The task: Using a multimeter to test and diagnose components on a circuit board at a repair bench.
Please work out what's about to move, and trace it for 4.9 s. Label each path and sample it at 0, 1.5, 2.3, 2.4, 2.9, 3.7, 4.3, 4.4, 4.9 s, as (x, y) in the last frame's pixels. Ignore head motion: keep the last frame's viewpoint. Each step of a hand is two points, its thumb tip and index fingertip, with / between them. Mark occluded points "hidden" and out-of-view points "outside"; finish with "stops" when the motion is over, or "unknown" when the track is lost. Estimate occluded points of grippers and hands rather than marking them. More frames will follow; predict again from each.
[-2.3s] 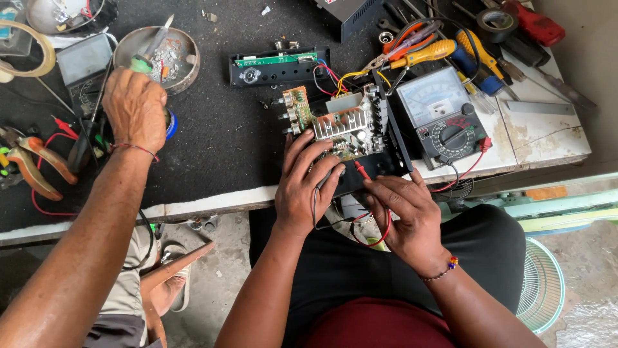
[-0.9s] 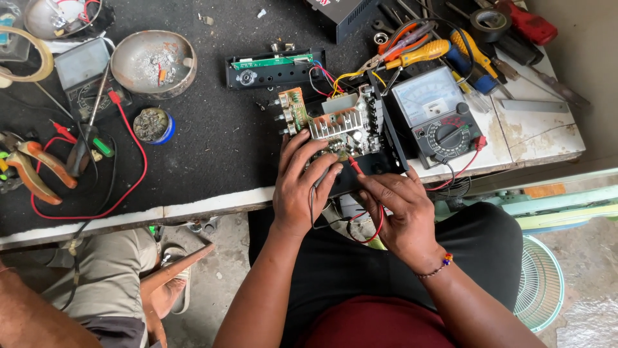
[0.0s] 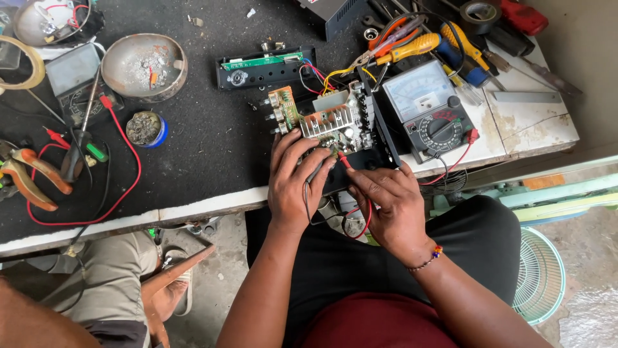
red multimeter probe: (346, 162) (347, 161) (345, 162) (346, 162) (349, 170) (463, 91) stops
right hand: (351, 185)/(347, 171) (353, 185)/(347, 171) (353, 183)/(346, 170) (353, 183)/(346, 170) (359, 192)/(351, 180) (444, 138)/(444, 120) (430, 128)/(442, 114) stops

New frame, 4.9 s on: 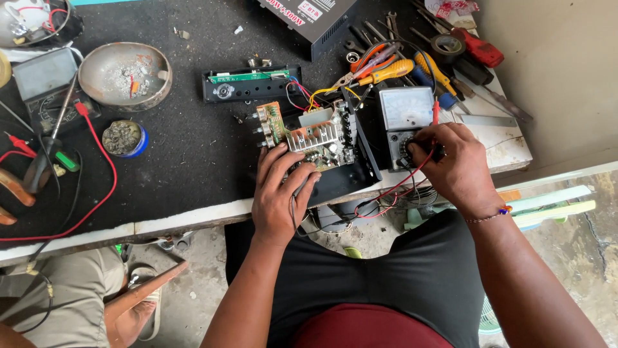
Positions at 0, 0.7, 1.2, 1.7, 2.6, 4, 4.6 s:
red multimeter probe: (436, 113) (348, 174) (333, 169) (449, 123) (439, 116) (333, 169) (337, 177)
right hand: (409, 144)/(418, 134) (356, 204)/(350, 182) (346, 191)/(339, 171) (419, 150)/(426, 148) (413, 141)/(429, 149) (347, 193)/(340, 174) (351, 201)/(343, 190)

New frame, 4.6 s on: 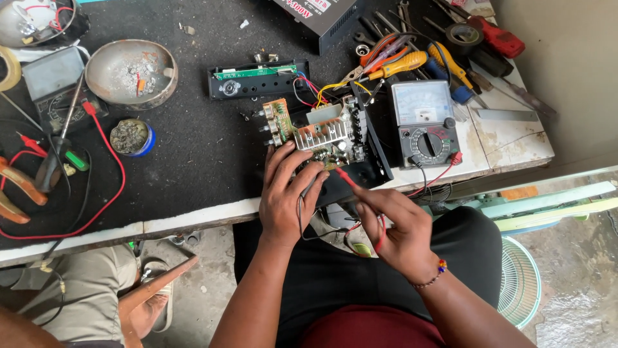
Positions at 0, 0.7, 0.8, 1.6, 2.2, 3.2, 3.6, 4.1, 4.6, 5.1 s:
red multimeter probe: (347, 178) (347, 185) (346, 187) (348, 182) (343, 179) (342, 179) (342, 179) (341, 179) (360, 178) (348, 172)
right hand: (361, 203)/(353, 191) (353, 217)/(347, 198) (354, 218)/(348, 200) (356, 212)/(351, 193) (351, 204)/(346, 185) (350, 204)/(344, 189) (350, 204)/(343, 189) (349, 204)/(343, 189) (365, 206)/(359, 189) (354, 201)/(348, 183)

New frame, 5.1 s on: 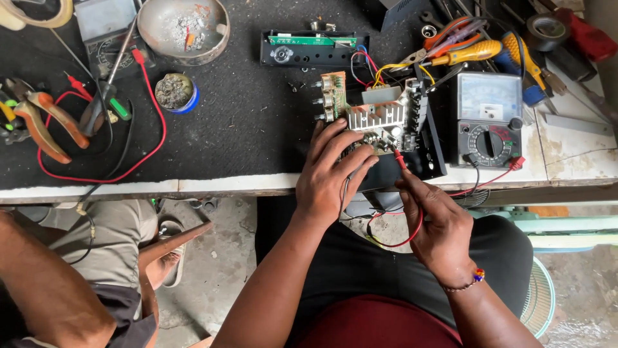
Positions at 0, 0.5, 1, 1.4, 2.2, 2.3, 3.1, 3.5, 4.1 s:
red multimeter probe: (401, 160) (400, 159) (400, 159) (396, 145) (416, 145) (415, 144) (422, 115) stops
right hand: (402, 192)/(400, 172) (407, 188)/(404, 170) (403, 189)/(399, 171) (399, 178)/(398, 157) (417, 176)/(416, 154) (416, 176)/(417, 154) (426, 145)/(426, 123) stops

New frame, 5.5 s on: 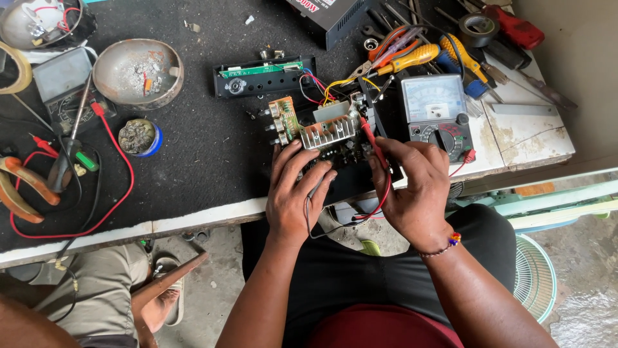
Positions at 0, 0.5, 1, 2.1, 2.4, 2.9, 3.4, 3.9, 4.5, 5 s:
red multimeter probe: (369, 132) (364, 124) (361, 122) (355, 121) (355, 120) (356, 118) (352, 125) (407, 112) (400, 100) (395, 99)
right hand: (374, 157)/(379, 137) (369, 151)/(362, 137) (365, 149)/(358, 137) (358, 153)/(347, 135) (356, 150)/(346, 134) (356, 150)/(345, 134) (356, 152)/(343, 139) (435, 118)/(429, 109) (422, 100)/(417, 94) (417, 96)/(411, 91)

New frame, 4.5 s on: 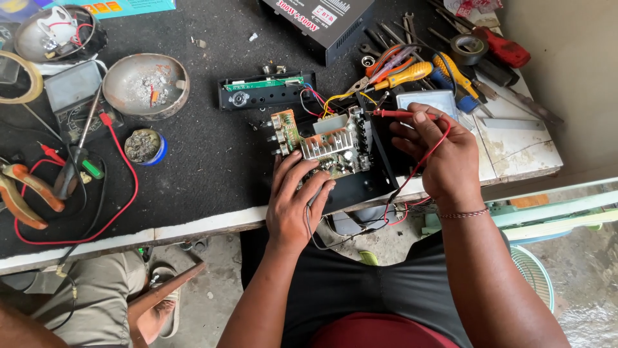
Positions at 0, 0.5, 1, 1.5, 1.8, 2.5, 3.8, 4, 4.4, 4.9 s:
red multimeter probe: (396, 114) (391, 113) (391, 113) (397, 113) (384, 130) (360, 134) stops
right hand: (416, 114)/(412, 109) (412, 111)/(406, 106) (413, 112)/(405, 108) (421, 116)/(418, 108) (396, 147)/(396, 134) (364, 161)/(357, 149) stops

